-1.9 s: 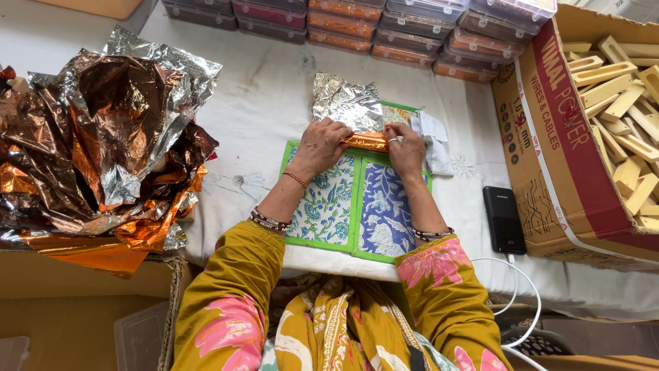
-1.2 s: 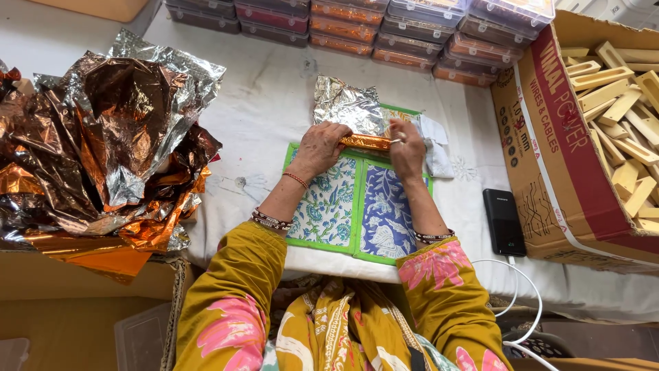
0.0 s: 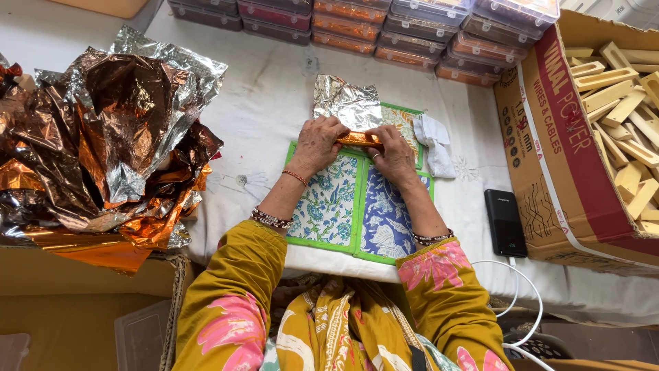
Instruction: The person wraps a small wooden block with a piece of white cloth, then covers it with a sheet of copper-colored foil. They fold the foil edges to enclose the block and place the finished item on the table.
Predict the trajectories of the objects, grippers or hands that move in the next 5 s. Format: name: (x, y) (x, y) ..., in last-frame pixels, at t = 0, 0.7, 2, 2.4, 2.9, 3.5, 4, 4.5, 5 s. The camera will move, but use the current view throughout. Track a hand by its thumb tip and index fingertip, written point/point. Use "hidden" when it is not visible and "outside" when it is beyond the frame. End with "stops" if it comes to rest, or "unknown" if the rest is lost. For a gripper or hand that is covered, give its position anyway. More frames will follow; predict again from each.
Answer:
copper foil wrapping a block: (354, 126) (361, 129) (364, 133) stops
right hand: (368, 151)/(369, 136) (383, 144)/(380, 135) (384, 136)/(384, 138) (380, 140)/(386, 129) (378, 145)/(379, 134) (381, 136)/(382, 132) (378, 146)/(379, 134) (380, 145)/(380, 134) (376, 149)/(380, 132)

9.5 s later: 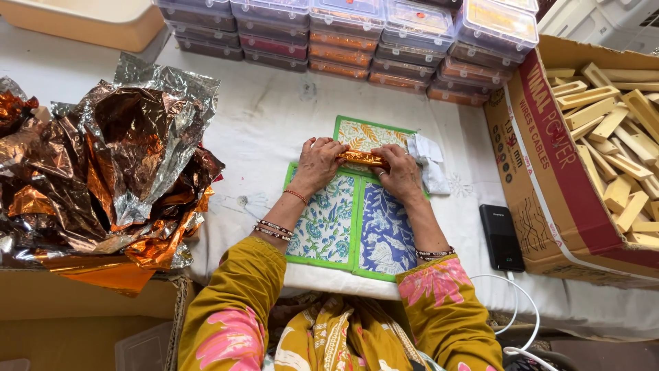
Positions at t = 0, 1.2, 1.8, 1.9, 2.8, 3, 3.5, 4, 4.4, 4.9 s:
copper foil wrapping a block: (360, 158) (368, 138) (396, 132) (408, 131) (404, 131) (401, 132) (400, 131) (398, 130) (391, 131) (385, 132)
left hand: (343, 160)/(346, 147) (339, 143)/(332, 115) (344, 156)/(344, 136) (344, 158)/(344, 139) (345, 165)/(346, 151) stops
right hand: (375, 171)/(373, 151) (383, 157)/(385, 138) (392, 153)/(397, 137) (397, 149)/(404, 136) (397, 150)/(406, 137) (396, 151)/(405, 138) (395, 150)/(404, 137) (394, 150)/(401, 135) (390, 152)/(397, 137) (387, 154)/(392, 136)

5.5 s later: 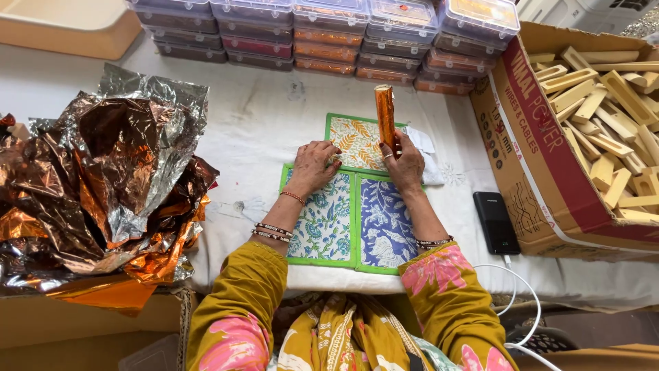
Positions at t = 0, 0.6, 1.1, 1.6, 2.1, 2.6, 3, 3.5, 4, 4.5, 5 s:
copper foil wrapping a block: (386, 121) (463, 100) (465, 113) (466, 112) (470, 124) stops
right hand: (381, 145)/(392, 131) (455, 115)/(465, 115) (463, 132)/(474, 131) (464, 127)/(479, 118) (534, 81)/(550, 67) (521, 130)/(521, 114) (526, 129)/(540, 110) (567, 120)/(583, 109) outside outside outside

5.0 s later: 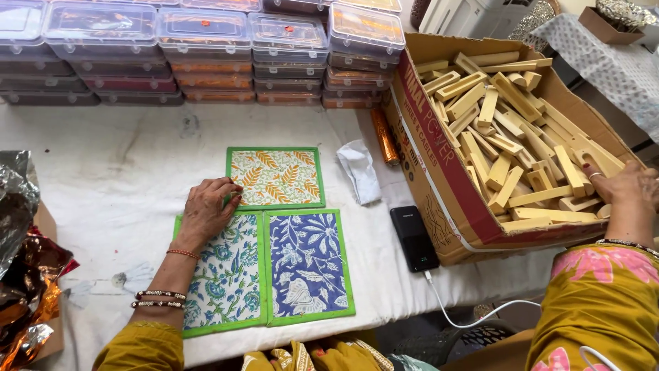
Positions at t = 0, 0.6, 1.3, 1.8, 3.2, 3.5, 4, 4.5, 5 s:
pale wooden block: hidden hidden (538, 175) (482, 168) (470, 154) (468, 145) (489, 116) (541, 97) (331, 102)
left hand: (239, 198)/(238, 191) (240, 196)/(240, 189) (239, 196)/(240, 188) (240, 199)/(240, 191) (242, 201)/(243, 193) (244, 202)/(244, 192) (244, 200)/(245, 192) (252, 199)/(252, 191) (248, 189)/(234, 162)
right hand: (584, 164)/(636, 165) (599, 153)/(617, 171) (525, 187)/(553, 159) (495, 194)/(495, 167) (467, 167)/(483, 156) (473, 157)/(490, 151) (498, 134)/(518, 126) (543, 131)/(561, 128) (352, 126)/(367, 116)

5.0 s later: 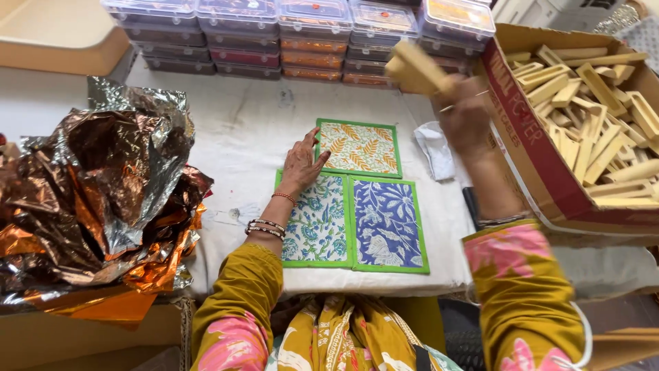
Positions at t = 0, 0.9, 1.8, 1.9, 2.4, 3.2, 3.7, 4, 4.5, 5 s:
pale wooden block: (420, 70) (345, 155) (347, 156) (344, 156) (338, 150) (335, 155) (346, 150) (367, 145) (365, 142) (349, 161)
white cloth: (435, 150) (435, 150) (395, 113) (372, 123) (358, 146) (349, 147) (368, 134) (345, 161) (354, 158) (357, 149)
left hand: (328, 153)/(317, 128) (330, 163)/(324, 142) (332, 164)/(325, 142) (332, 165)/(325, 142) (326, 161)/(326, 142) (335, 167)/(331, 152) (342, 166)/(335, 134) (332, 159)/(339, 149) (350, 165)/(351, 152) (346, 175)/(337, 156)
right hand: (438, 92)/(453, 84) (390, 134)/(400, 121) (389, 135)/(392, 117) (368, 147)/(369, 127) (364, 154)/(362, 144) (352, 158)/(356, 150) (386, 141)/(385, 134) (356, 162)/(348, 151) (357, 162)/(350, 142) (357, 147)/(366, 127)

